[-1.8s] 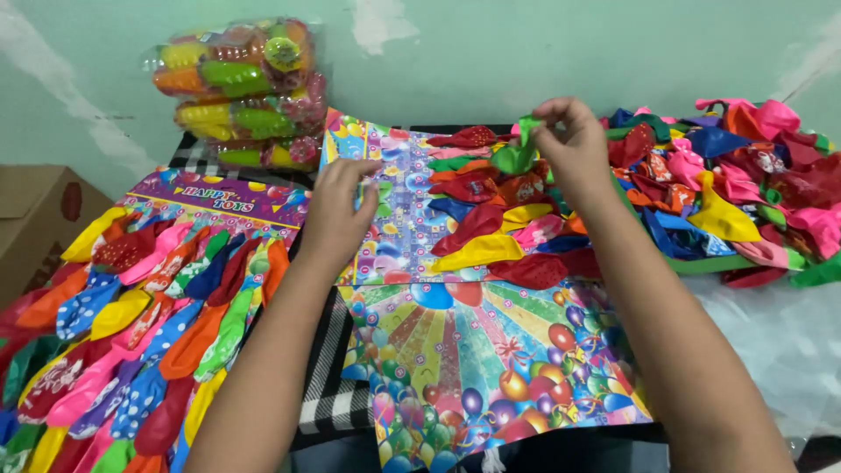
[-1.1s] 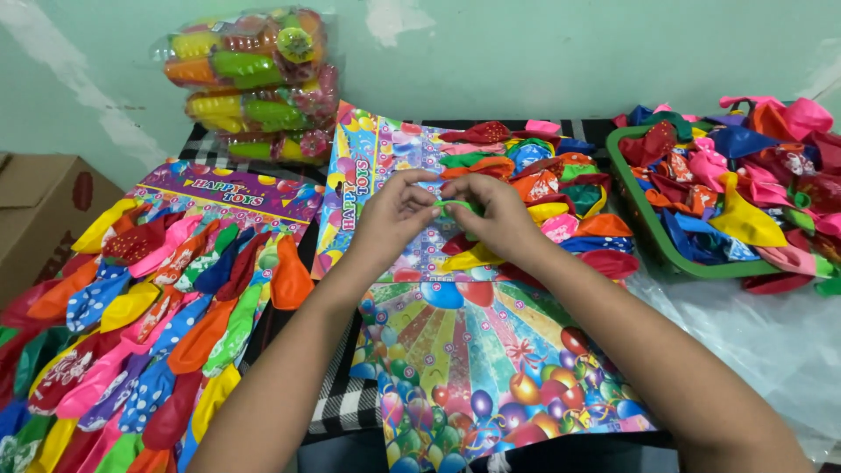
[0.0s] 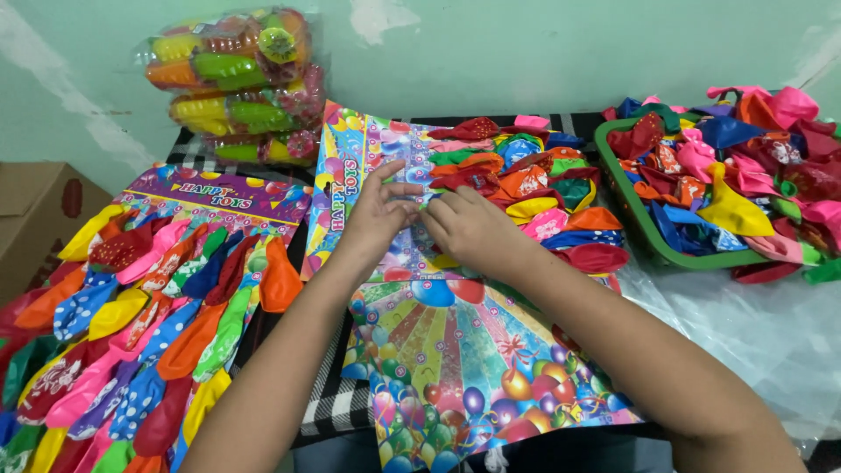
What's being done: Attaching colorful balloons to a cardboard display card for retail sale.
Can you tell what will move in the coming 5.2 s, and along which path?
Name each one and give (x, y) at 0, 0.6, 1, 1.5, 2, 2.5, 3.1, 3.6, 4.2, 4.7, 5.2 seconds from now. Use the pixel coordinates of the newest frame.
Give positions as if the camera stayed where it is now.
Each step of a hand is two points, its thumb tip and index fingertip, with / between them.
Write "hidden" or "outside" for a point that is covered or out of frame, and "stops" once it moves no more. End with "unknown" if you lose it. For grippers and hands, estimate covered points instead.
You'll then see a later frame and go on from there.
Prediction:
light green balloon: (431, 201) hidden hidden hidden hidden hidden hidden (448, 233) (457, 232) (465, 231) (474, 216)
orange balloon with white print: (664, 158) (664, 158) (664, 158) (664, 158) (664, 158) (664, 158) (664, 158) (664, 158) (664, 158) (664, 158) (636, 148)
left hand: (407, 212)/(400, 161) (395, 211)/(398, 162) (373, 201)/(386, 162) (335, 187)/(320, 175) (341, 193)/(349, 170) (344, 191)/(351, 171) (347, 191)/(353, 169) (342, 192)/(350, 171) (345, 192)/(350, 171) (340, 204)/(343, 186) (340, 209)/(318, 185)
right hand: (426, 223)/(426, 219) (425, 217)/(429, 215) (435, 209)/(432, 207) (437, 210)/(438, 210) (435, 221)/(433, 223) (434, 227)/(435, 227) (434, 230)/(434, 228) (432, 238)/(432, 236) (443, 256)/(434, 245) (486, 236)/(484, 229) (629, 153)/(630, 153)

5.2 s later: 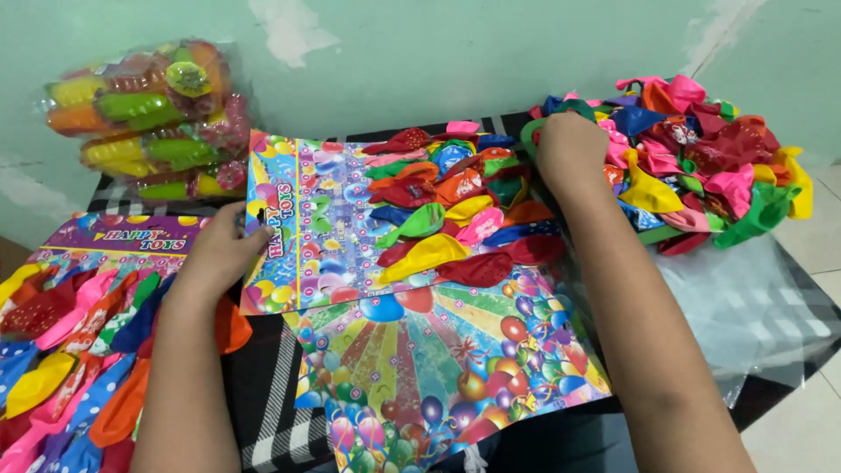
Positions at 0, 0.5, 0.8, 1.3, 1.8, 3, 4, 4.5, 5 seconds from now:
orange balloon with white print: (552, 140) (525, 132) (509, 128) (412, 197) (376, 226) hidden hidden hidden hidden
left hand: (279, 232)/(253, 210) (260, 208)/(247, 181) (281, 195)/(286, 173) (345, 213)/(357, 197) (378, 228)/(375, 216) (290, 207)/(292, 176) (276, 211)/(280, 182) stops
right hand: (553, 144)/(555, 144) (586, 144)/(583, 145) (519, 89)/(527, 103) (402, 176)/(398, 176) (377, 224)/(371, 208) (374, 219)/(370, 217) (381, 230)/(377, 229) stops

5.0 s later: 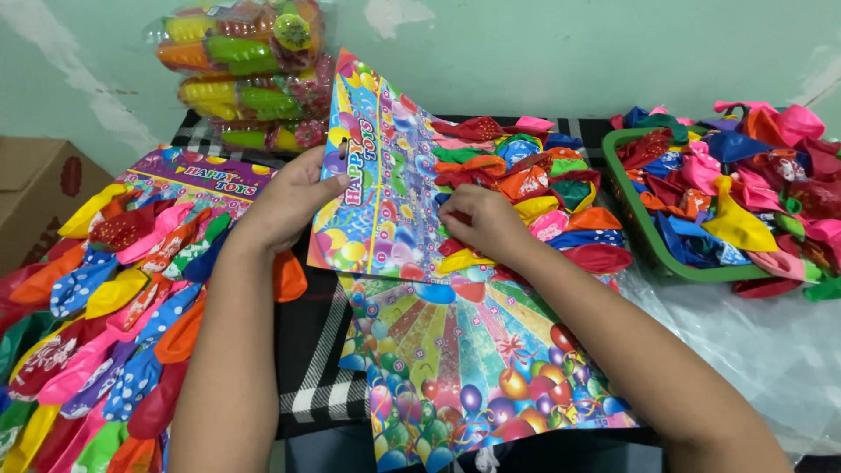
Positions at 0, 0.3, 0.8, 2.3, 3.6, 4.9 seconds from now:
Happy Toys display card with blue header: (463, 200) (461, 199) (460, 204) (463, 209) (461, 212) (468, 217)
left hand: (355, 179)/(363, 149) (354, 177)/(363, 146) (352, 215)/(355, 199) (356, 217)/(349, 198) (353, 226)/(347, 205) (355, 229)/(352, 207)
right hand: (442, 218)/(439, 216) (444, 215)/(444, 211) (502, 192)/(507, 188) (509, 202)/(502, 192) (508, 160)/(503, 160) (509, 264)/(511, 213)

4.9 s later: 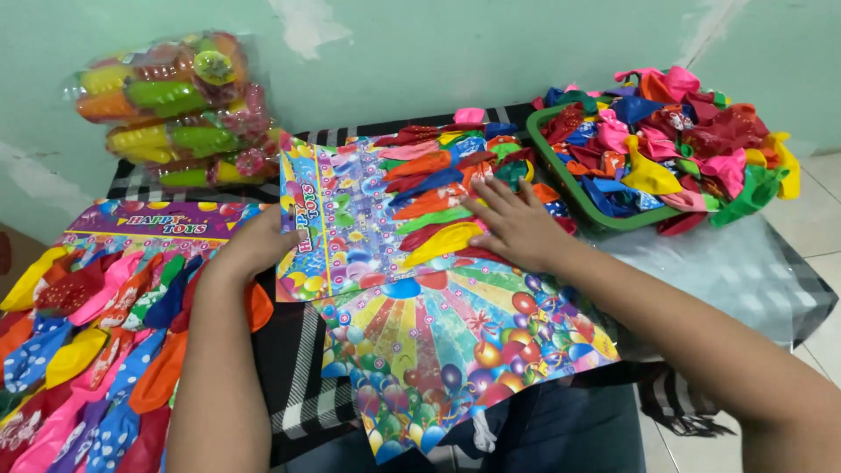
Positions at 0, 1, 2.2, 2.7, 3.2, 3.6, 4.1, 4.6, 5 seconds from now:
orange balloon with white print: (611, 164) hidden (364, 229) (358, 205) (355, 208) (373, 229) hidden hidden hidden
left hand: (316, 241)/(309, 222) (335, 241)/(322, 225) (358, 221)/(365, 197) (359, 219)/(354, 181) (345, 206)/(340, 176) (353, 281)/(338, 210) (346, 283)/(351, 228) (344, 271)/(346, 220) (343, 271)/(345, 221)
right hand: (467, 246)/(461, 200) (593, 162)/(588, 154) (367, 218)/(358, 204) (359, 204)/(357, 192) (366, 213)/(359, 209) (365, 236)/(357, 232) (360, 262)/(355, 262) (361, 262)/(362, 261) (358, 258)/(359, 255)

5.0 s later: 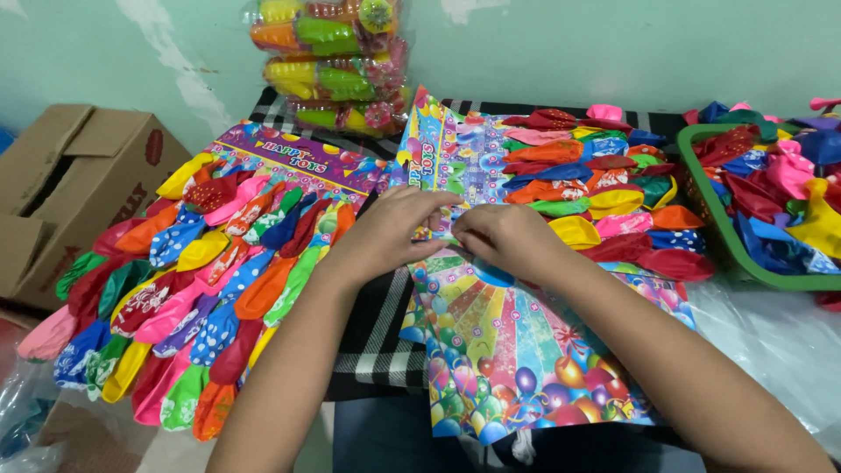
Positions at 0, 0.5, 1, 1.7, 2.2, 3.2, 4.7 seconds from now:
dark red dotted balloon: (729, 143) (729, 143) (720, 140) (707, 134) (510, 178) (465, 175) hidden
left hand: (444, 247)/(461, 198) (443, 263)/(441, 247) (592, 186)/(589, 185) (689, 146)/(688, 106) (486, 164)/(483, 151) (458, 174)/(458, 151) (423, 181)/(427, 164)
right hand: (460, 239)/(461, 235) (489, 227)/(497, 226) (691, 113)/(673, 117) (698, 118)/(692, 115) (520, 159)/(492, 140) (474, 181)/(470, 173) (456, 230)/(460, 224)

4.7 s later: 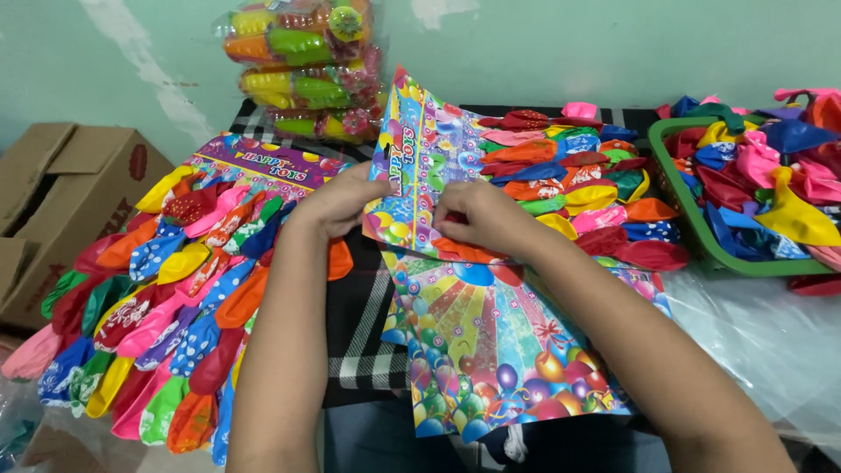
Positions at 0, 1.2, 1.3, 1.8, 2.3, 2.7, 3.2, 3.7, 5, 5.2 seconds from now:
yellow balloon: (798, 217) (798, 217) (798, 217) (768, 210) (757, 185) (572, 181) (425, 173) (436, 189) (444, 207) (446, 210)
left hand: (402, 185)/(407, 168) (381, 167)/(370, 122) (396, 162)/(394, 121) (663, 187)/(670, 178) (733, 155)/(759, 136) (521, 152)/(527, 122) (422, 169)/(421, 140) (378, 160)/(385, 149) (407, 188)/(409, 172) (402, 193)/(404, 178)
right hand: (437, 232)/(441, 226) (508, 154)/(508, 150) (531, 131)/(531, 128) (766, 177)/(787, 185) (751, 168)/(743, 166) (547, 144)/(531, 137) (438, 168)/(434, 167) (440, 185)/(433, 179) (435, 217)/(439, 210) (435, 222)/(437, 219)

